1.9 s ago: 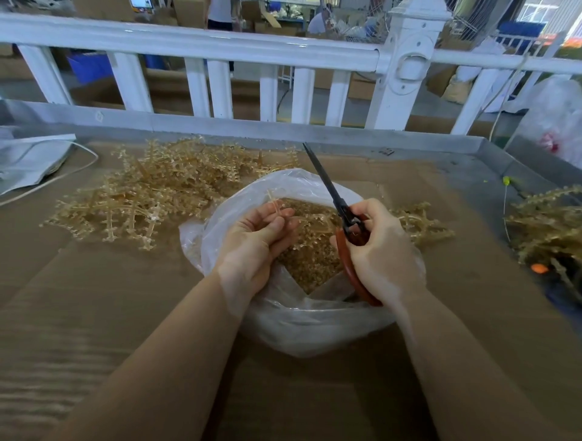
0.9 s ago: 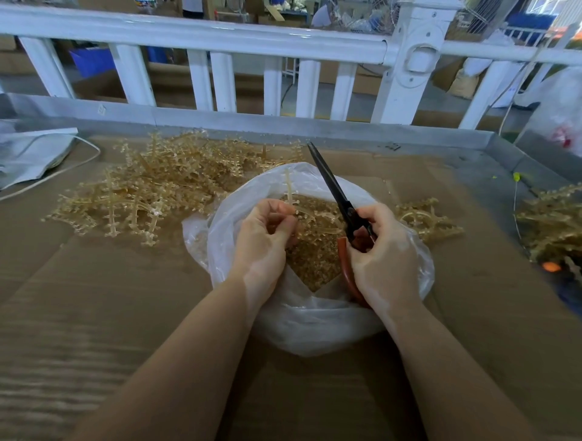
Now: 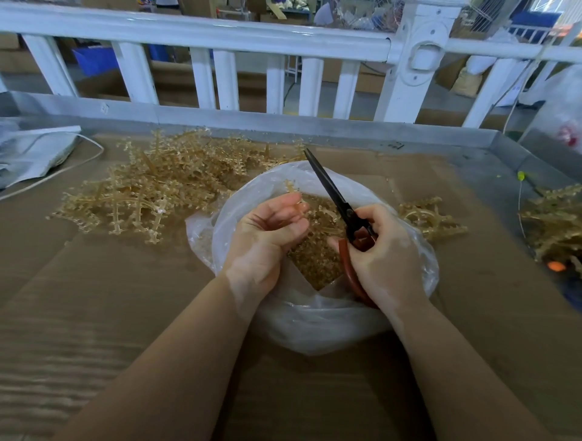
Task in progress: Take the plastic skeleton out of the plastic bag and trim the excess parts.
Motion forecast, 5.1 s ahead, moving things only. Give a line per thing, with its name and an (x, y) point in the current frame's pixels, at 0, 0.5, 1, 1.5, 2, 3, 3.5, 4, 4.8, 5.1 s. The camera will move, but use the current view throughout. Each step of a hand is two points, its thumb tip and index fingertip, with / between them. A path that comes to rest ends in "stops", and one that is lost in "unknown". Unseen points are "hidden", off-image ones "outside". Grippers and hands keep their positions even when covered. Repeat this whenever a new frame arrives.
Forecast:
red-handled scissors: (351, 221) (345, 235) (342, 235) (339, 239) (338, 242) (339, 241) (340, 242) (343, 243) (350, 238) (363, 205)
left hand: (307, 228)/(303, 198) (302, 218)/(296, 195) (300, 216)/(294, 193) (299, 217)/(292, 196) (296, 217)/(289, 197) (301, 220)/(289, 200) (301, 222)/(278, 205) (304, 221)/(279, 206) (306, 225)/(283, 206) (307, 228)/(296, 203)
right hand: (331, 239)/(350, 214) (316, 250)/(331, 220) (316, 251)/(332, 226) (315, 255)/(331, 232) (316, 260)/(331, 232) (315, 255)/(332, 236) (317, 258)/(336, 239) (320, 260)/(339, 243) (321, 249)/(346, 239) (346, 214)/(352, 198)

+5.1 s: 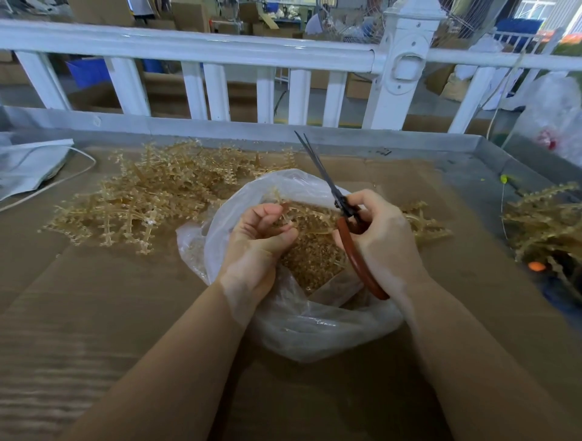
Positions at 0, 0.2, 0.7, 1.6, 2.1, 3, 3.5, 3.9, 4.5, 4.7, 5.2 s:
red-handled scissors: (346, 212) (338, 212) (337, 215) (345, 213) (330, 236) (330, 239) (327, 243) (328, 244) (328, 247) (330, 246) (328, 240)
left hand: (295, 235)/(283, 211) (298, 241)/(285, 214) (296, 225)/(277, 214) (292, 217)/(293, 213) (288, 217)/(287, 212) (286, 214)/(285, 217) (283, 218)/(285, 212) (282, 217)/(284, 210) (281, 217)/(283, 211) (283, 217)/(277, 208) (288, 218)/(287, 204)
right hand: (331, 221)/(336, 206) (324, 222)/(329, 206) (323, 230)/(329, 208) (317, 224)/(337, 206) (303, 244)/(321, 231) (305, 251)/(319, 238) (303, 262)/(318, 239) (305, 262)/(318, 239) (305, 262)/(321, 240) (307, 262)/(323, 239) (303, 253)/(322, 233)

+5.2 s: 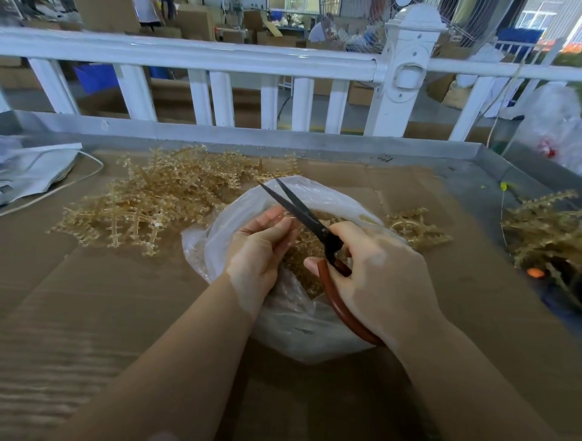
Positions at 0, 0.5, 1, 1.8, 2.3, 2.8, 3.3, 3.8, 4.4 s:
red-handled scissors: (330, 244) (334, 241) (343, 260) (335, 259) (329, 257) (327, 256) stops
left hand: (291, 223)/(290, 209) (289, 226)/(286, 213) (286, 224)/(281, 215) (286, 220)/(271, 222) (287, 221)/(268, 223) (286, 224)/(270, 225) (286, 220)/(267, 227) (286, 220)/(278, 217) (281, 220)/(286, 212)
right hand: (305, 256)/(324, 237) (310, 247)/(327, 243) (315, 272)/(330, 260) (322, 266)/(332, 255) (323, 256)/(329, 244) (322, 260)/(332, 249) (329, 264)/(337, 257) (327, 268)/(337, 263) (306, 263)/(325, 247)

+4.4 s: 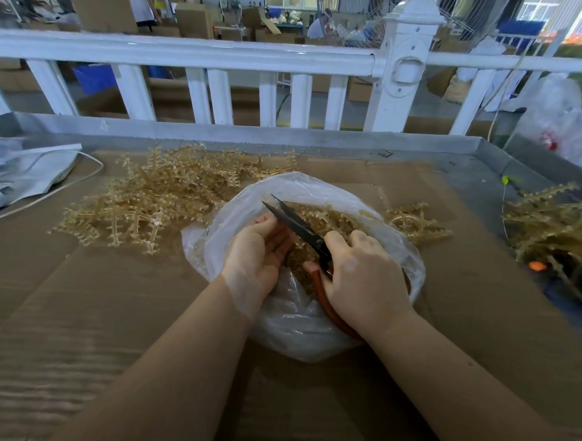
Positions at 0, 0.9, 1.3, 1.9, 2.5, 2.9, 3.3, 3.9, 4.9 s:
gold plastic branch skeleton: (287, 218) (291, 222) (290, 221) (292, 222) (292, 221) (293, 222) (294, 222) (298, 223) (300, 223)
left hand: (280, 216)/(285, 209) (285, 224)/(292, 218) (282, 214)/(285, 213) (284, 223)/(284, 213) (283, 221)/(276, 217) (285, 222)/(276, 218) (285, 222)/(277, 219) (287, 223)/(277, 221) (285, 224)/(285, 216)

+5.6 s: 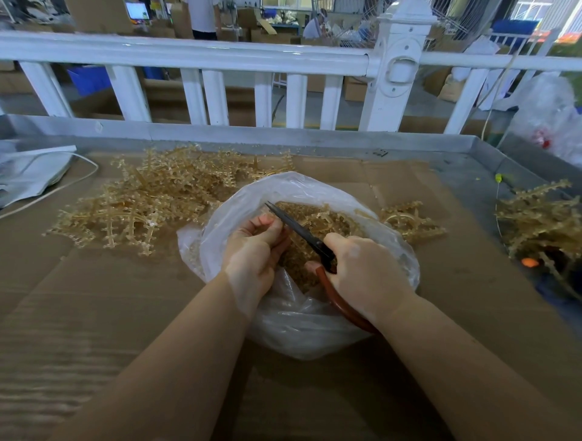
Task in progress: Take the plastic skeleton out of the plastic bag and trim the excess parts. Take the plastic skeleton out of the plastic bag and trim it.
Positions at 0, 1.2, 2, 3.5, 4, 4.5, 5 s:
red-handled scissors: (326, 255) (350, 219) (363, 211) (354, 196) (344, 201) (350, 197) (362, 190)
gold plastic branch skeleton: (298, 223) (317, 221) (318, 214) (312, 222) (312, 218) (310, 217) (314, 213)
left hand: (282, 221)/(275, 220) (311, 235)/(307, 216) (299, 214)/(302, 211) (298, 228)/(309, 222) (318, 216)/(315, 216) (308, 216)/(304, 219) (306, 214)/(298, 205)
right hand: (303, 257)/(322, 254) (342, 230)/(336, 215) (346, 219)/(346, 199) (328, 223)/(336, 192) (324, 216)/(324, 192) (326, 220)/(331, 192) (335, 214)/(340, 186)

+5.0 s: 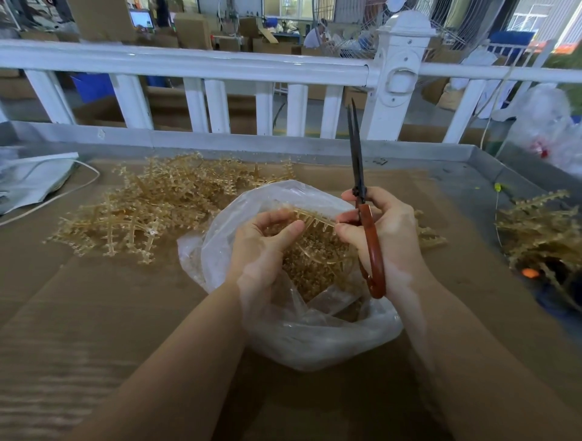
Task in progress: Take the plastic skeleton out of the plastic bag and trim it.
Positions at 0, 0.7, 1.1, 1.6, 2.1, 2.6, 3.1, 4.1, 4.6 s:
red-handled scissors: (362, 200) (375, 183) (377, 186) (364, 206) (353, 212) (375, 188) (335, 233) (331, 260) (330, 260)
gold plastic branch skeleton: (315, 223) (310, 211) (280, 164) (322, 226) (317, 230) (332, 171) (292, 199) (286, 192) (287, 195)
left hand: (306, 224)/(298, 215) (311, 203)/(314, 197) (264, 109)/(271, 103) (336, 235)/(341, 224) (311, 196)/(306, 218) (317, 185)/(317, 149) (288, 235)/(280, 213) (286, 229)/(277, 206) (292, 235)/(283, 211)
right hand: (335, 223)/(340, 196) (345, 200)/(356, 172) (347, 207)/(357, 177) (334, 216)/(342, 203) (329, 205)/(330, 212) (343, 186)/(350, 185) (312, 233)/(327, 242) (305, 263)/(329, 269) (306, 266)/(327, 268)

